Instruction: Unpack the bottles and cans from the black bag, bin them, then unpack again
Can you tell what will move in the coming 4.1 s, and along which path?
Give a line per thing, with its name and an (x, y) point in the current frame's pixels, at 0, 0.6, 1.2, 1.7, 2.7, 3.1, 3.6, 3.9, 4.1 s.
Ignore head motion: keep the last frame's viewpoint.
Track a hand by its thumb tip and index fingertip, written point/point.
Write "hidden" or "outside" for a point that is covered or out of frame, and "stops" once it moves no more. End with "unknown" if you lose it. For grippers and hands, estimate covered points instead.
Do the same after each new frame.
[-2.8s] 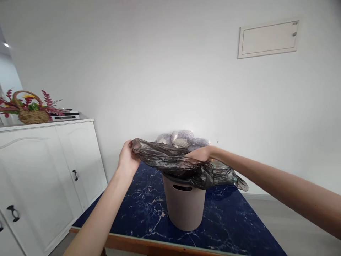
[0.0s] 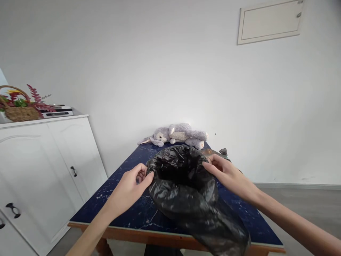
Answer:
beige plastic waste bin: (180, 191) (181, 213) (194, 197) (194, 185) (195, 184) (214, 188) (246, 189) (239, 181) (239, 179)
black bin liner: (184, 188) (182, 210) (197, 194) (197, 183) (196, 181) (215, 185) (248, 184) (241, 175) (241, 173)
left hand: (157, 175)/(143, 182) (140, 203)/(134, 210) (162, 166)/(160, 161) (182, 202)/(164, 165) (155, 196)/(152, 187) (154, 196)/(152, 187) stops
right hand: (203, 161)/(212, 171) (221, 194)/(227, 203) (212, 166)/(222, 175) (216, 160)/(222, 170) (199, 187)/(195, 173) (219, 187)/(216, 178) (256, 186)/(255, 178) (248, 177)/(250, 171) (247, 176)/(249, 170)

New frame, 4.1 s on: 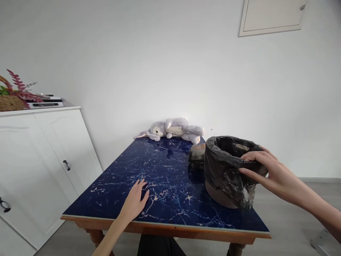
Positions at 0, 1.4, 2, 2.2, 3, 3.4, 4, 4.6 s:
black plastic bag of drinks: (198, 156) (198, 156) (198, 156) (196, 157) (172, 164) (167, 166) stops
left hand: (149, 191)/(148, 184) (149, 192)/(149, 184) (149, 192)/(148, 185) (149, 192)/(149, 185) (147, 191)/(146, 182) (149, 192)/(147, 183) (157, 187)/(157, 175) (166, 184)/(168, 180)
right hand: (241, 170)/(243, 165) (184, 195)/(183, 184) (185, 170)/(190, 165) (187, 169)/(191, 165) (154, 183)/(152, 177) (189, 168)/(189, 163) (182, 171)/(177, 171) (173, 181)/(175, 180)

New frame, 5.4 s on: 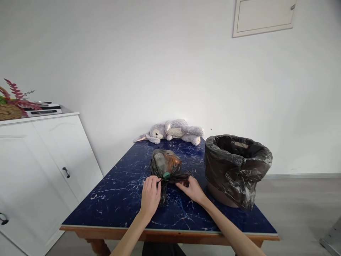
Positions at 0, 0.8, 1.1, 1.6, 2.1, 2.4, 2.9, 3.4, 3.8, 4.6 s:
black plastic bag of drinks: (166, 168) (172, 169) (172, 169) (170, 169) (174, 171) (172, 170) (172, 170) (171, 172) (171, 173) (173, 169)
left hand: (160, 183)/(162, 182) (163, 188)/(166, 189) (158, 184)/(162, 181) (148, 180)/(149, 178) (160, 184)/(159, 183) (154, 180)/(154, 183) (153, 180)/(153, 181) (153, 179)/(146, 184) (170, 192)/(169, 187) (164, 158)/(164, 160)
right hand: (177, 184)/(178, 185) (183, 182)/(181, 184) (188, 181)/(185, 179) (188, 174)/(188, 176) (180, 179)/(182, 178) (185, 177)/(186, 178) (187, 175)/(188, 177) (186, 177)/(186, 178) (185, 178)/(186, 179) (179, 189)/(177, 181)

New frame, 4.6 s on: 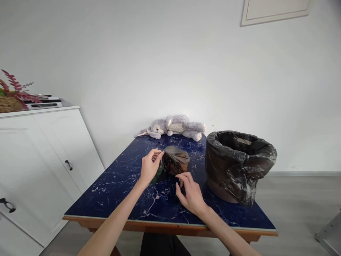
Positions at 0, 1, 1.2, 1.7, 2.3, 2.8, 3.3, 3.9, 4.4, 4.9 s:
black plastic bag of drinks: (173, 164) (168, 172) (169, 175) (168, 178) (164, 179) (166, 177) (169, 170) (168, 171) (165, 174) (163, 177)
clear water bottle with teal cap: hidden hidden hidden hidden hidden hidden hidden hidden (156, 174) (98, 181)
left hand: (164, 153)/(163, 155) (155, 151)/(154, 154) (151, 164)/(152, 165) (159, 196)/(162, 185) (151, 190)/(143, 174) (154, 188)/(149, 176) (153, 174)/(153, 168) (149, 178)/(148, 176) (148, 181)/(146, 178) (75, 176)/(73, 172)
right hand: (178, 184)/(176, 176) (169, 198)/(169, 195) (170, 204)/(161, 195) (173, 197)/(167, 184) (173, 194)/(169, 182) (173, 193)/(169, 184) (174, 192)/(170, 180) (174, 192)/(170, 184) (174, 192)/(170, 183) (174, 192)/(171, 186)

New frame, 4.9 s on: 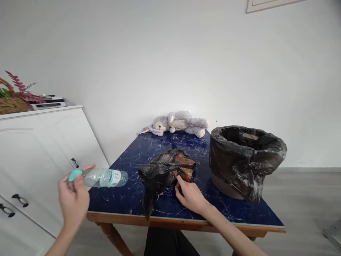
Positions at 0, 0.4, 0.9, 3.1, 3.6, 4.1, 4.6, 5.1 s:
clear water bottle with teal cap: (101, 178) (104, 179) (109, 166) (113, 163) stops
clear water bottle with teal cap: hidden hidden hidden hidden (99, 183) (94, 179) (98, 176) (102, 171)
left hand: (79, 173)/(77, 169) (105, 165)/(96, 161) (119, 169)/(107, 169) unknown
right hand: (177, 188)/(174, 182) (177, 188)/(174, 182) (177, 189)/(174, 182) (179, 186)/(177, 169) (179, 186)/(177, 172) (179, 187)/(176, 173) (179, 186)/(177, 173) (179, 186)/(177, 170)

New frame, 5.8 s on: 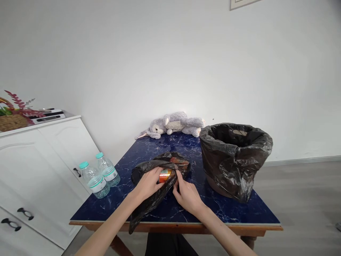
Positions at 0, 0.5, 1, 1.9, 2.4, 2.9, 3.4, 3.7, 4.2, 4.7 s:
black plastic bag of drinks: (160, 178) (156, 200) (155, 203) stops
orange soda can: (164, 176) (129, 179) (102, 189) (72, 217) (112, 198) (121, 184) (121, 185) (121, 181) (122, 173) (121, 170)
left hand: (162, 182)/(166, 170) (127, 184)/(121, 169) (93, 191)/(105, 187) (81, 220)/(84, 213) (121, 201)/(110, 196) (128, 191)/(117, 186) (126, 201)/(127, 195) (126, 196)/(128, 191) (131, 185)/(132, 182) (128, 176)/(129, 177)

